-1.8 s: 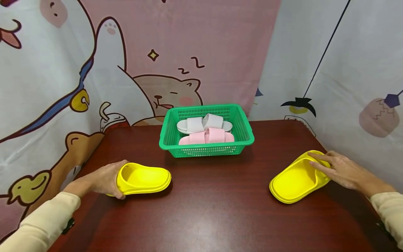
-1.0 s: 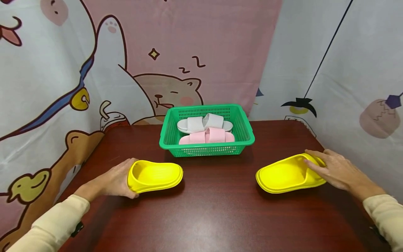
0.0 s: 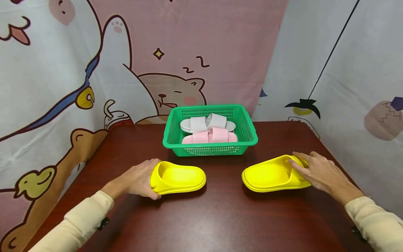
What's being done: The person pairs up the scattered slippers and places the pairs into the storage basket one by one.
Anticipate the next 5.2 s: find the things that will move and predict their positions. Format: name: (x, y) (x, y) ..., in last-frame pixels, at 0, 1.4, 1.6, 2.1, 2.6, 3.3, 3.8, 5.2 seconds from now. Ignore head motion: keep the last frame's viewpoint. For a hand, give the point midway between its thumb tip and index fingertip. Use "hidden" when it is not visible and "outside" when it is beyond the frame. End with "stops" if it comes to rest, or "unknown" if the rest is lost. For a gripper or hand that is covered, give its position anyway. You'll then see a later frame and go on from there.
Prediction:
yellow slipper: (174, 178) (205, 182) (206, 182) (207, 185) (208, 187) (210, 189) (212, 189) (199, 188)
yellow slipper: (278, 174) (250, 174) (247, 172) (241, 171) (238, 168) (234, 171) (228, 172) (219, 174)
left hand: (167, 182) (197, 183) (200, 183) (204, 182) (207, 184) (211, 184) (216, 181) (200, 181)
right hand: (297, 158) (269, 157) (267, 156) (262, 156) (259, 154) (253, 156) (244, 158) (237, 169)

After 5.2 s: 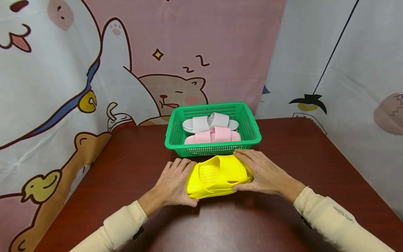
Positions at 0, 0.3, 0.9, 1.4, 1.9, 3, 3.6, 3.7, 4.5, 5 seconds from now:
yellow slipper: (201, 189) (199, 188) (198, 186) (198, 177) (199, 157) (202, 128) (205, 126) (204, 125) (204, 119) (205, 116)
yellow slipper: (221, 174) (221, 174) (221, 171) (223, 161) (225, 140) (221, 113) (219, 112) (218, 111) (218, 109) (218, 105)
left hand: (202, 182) (199, 183) (198, 182) (198, 171) (199, 151) (203, 123) (205, 122) (204, 123) (203, 119) (204, 117)
right hand: (239, 169) (246, 144) (258, 134) stops

